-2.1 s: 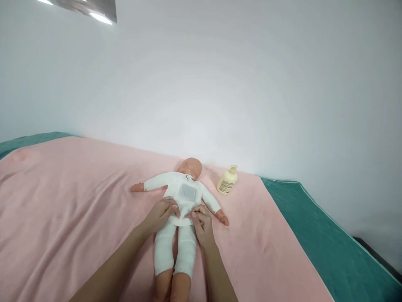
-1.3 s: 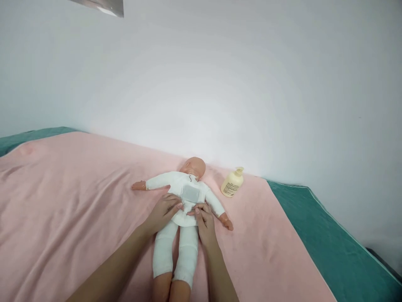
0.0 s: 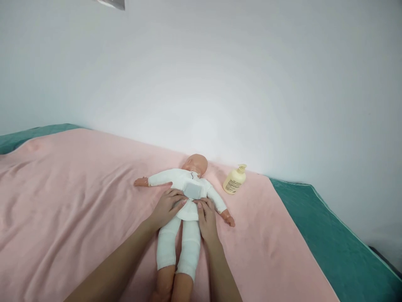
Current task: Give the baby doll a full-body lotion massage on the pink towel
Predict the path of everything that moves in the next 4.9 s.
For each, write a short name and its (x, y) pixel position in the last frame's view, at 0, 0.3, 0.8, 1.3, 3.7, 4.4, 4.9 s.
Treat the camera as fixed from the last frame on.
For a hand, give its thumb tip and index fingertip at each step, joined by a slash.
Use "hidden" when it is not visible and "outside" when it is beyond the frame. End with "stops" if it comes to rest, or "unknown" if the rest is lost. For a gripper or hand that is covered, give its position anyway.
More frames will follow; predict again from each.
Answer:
left hand: (185, 200)/(189, 200) (186, 179)/(192, 184) (193, 181)/(192, 188) (193, 182)/(193, 186) unknown
right hand: (200, 203)/(193, 201) (210, 182)/(201, 186) (199, 180)/(195, 189) (196, 181)/(192, 185) (195, 197)/(191, 203) (196, 195)/(193, 204) (198, 189)/(196, 183)

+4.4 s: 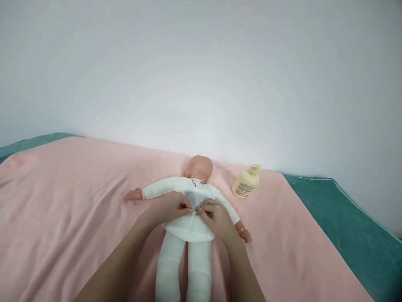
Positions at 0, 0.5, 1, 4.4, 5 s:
left hand: (192, 208)/(189, 215) (194, 190)/(196, 196) (194, 190)/(195, 193) (190, 202)/(187, 210) (190, 188)/(192, 192)
right hand: (201, 208)/(199, 218) (203, 200)/(201, 193) (200, 196)/(197, 193) (200, 207)/(198, 218) (199, 191)/(195, 195)

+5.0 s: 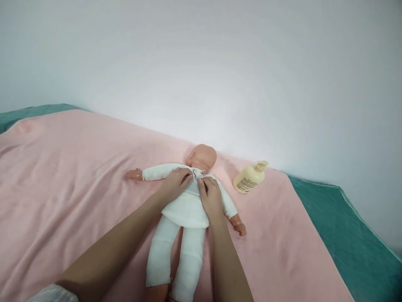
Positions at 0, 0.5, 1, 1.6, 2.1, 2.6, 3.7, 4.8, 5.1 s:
left hand: (191, 175)/(193, 179) (191, 176)/(194, 177) (191, 176)/(194, 177) (191, 176)/(195, 173) (191, 177)/(196, 171) (192, 198)/(192, 205) (179, 210)/(185, 209) (192, 184)/(184, 192) (191, 172)/(192, 178)
right hand: (201, 179)/(196, 183) (199, 180)/(195, 178) (200, 181)/(197, 176) (199, 181)/(197, 174) (201, 182)/(198, 173) (199, 204)/(194, 212) (192, 206)/(192, 217) (201, 192)/(196, 198) (204, 186)/(201, 179)

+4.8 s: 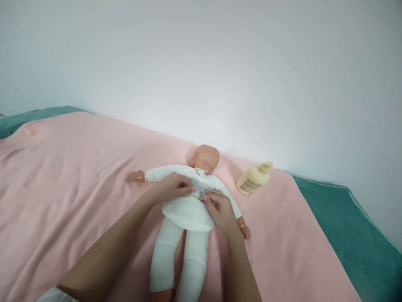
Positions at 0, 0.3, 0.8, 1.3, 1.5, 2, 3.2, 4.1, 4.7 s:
left hand: (195, 187)/(188, 194) (194, 174)/(195, 180) (196, 178)/(198, 179) (197, 179)/(197, 181) (197, 180)/(197, 181) (197, 181)/(197, 181) (183, 229)/(187, 225) (187, 204)/(189, 205) (191, 195)/(188, 199)
right hand: (204, 195)/(200, 200) (208, 188)/(204, 181) (205, 185)/(201, 180) (202, 186)/(198, 179) (201, 186)/(199, 177) (201, 186)/(199, 176) (189, 222)/(185, 232) (200, 203)/(194, 208) (202, 200)/(195, 204)

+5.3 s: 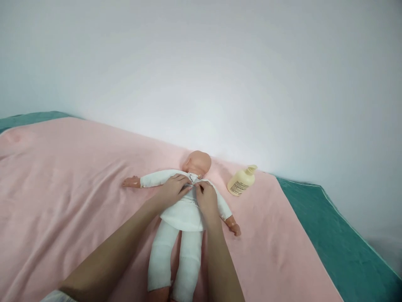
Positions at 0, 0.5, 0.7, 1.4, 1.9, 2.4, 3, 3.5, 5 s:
right hand: (200, 182)/(194, 184) (200, 182)/(195, 184) (197, 183)/(192, 185) (197, 183)/(192, 180) (195, 183)/(193, 177) (205, 185)/(199, 185) (191, 222)/(186, 227) unknown

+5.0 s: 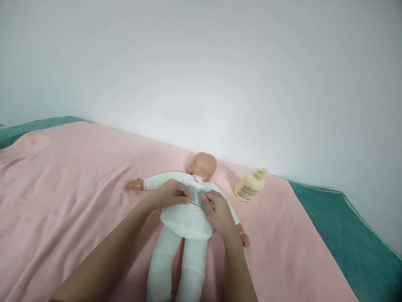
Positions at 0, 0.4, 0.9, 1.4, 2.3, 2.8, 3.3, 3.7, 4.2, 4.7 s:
left hand: (189, 198)/(190, 201) (193, 186)/(195, 186) (192, 186)/(196, 185) (191, 185)/(196, 181) (190, 182)/(193, 179) (179, 234)/(182, 232) (178, 228)/(182, 227) (180, 224)/(184, 221) (182, 213)/(186, 212) (185, 205)/(187, 208)
right hand: (204, 195)/(202, 205) (203, 189)/(198, 191) (201, 190)/(198, 186) (200, 190)/(198, 182) (208, 188)/(203, 184) (197, 229)/(191, 238) unknown

